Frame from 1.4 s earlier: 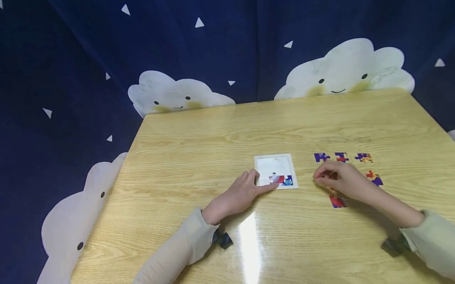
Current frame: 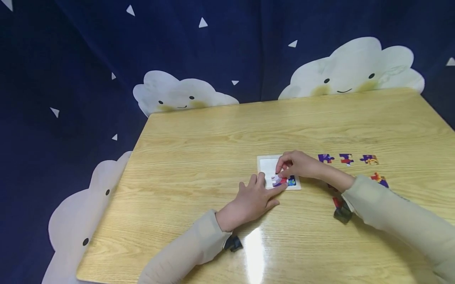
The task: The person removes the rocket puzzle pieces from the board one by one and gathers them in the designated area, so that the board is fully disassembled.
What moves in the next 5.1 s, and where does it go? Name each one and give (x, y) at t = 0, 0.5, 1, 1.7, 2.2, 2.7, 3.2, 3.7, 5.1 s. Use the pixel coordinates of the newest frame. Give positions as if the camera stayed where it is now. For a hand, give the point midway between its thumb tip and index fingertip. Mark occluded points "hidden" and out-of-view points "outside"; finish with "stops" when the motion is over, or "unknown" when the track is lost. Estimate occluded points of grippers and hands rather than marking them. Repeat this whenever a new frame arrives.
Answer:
purple and white puzzle piece: (277, 180) (277, 181) (278, 179) (280, 178) (278, 178) (279, 175) (289, 175) (308, 180) (363, 202)
left hand: (285, 192) (285, 191) (285, 191) (285, 191) (285, 191) (285, 190) (285, 190) (285, 190) (276, 189)
right hand: (280, 175) (280, 174) (280, 174) (281, 174) (279, 171) (280, 168) (290, 166) (308, 171) (362, 192)

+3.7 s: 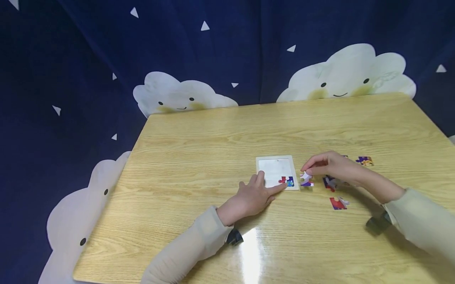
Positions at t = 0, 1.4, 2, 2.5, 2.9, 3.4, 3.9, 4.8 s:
purple and white puzzle piece: (306, 180) (359, 201) (361, 205) stops
red and blue puzzle piece: (288, 181) (288, 181) (288, 181) (288, 181) (285, 182) (285, 182) (285, 182) (330, 187)
left hand: (283, 190) (275, 188) (275, 188) (276, 189) (276, 190) (278, 192) (268, 191) (266, 190)
right hand: (306, 171) (358, 192) (346, 187) (294, 179) (289, 182) (289, 182) (291, 181) (336, 184)

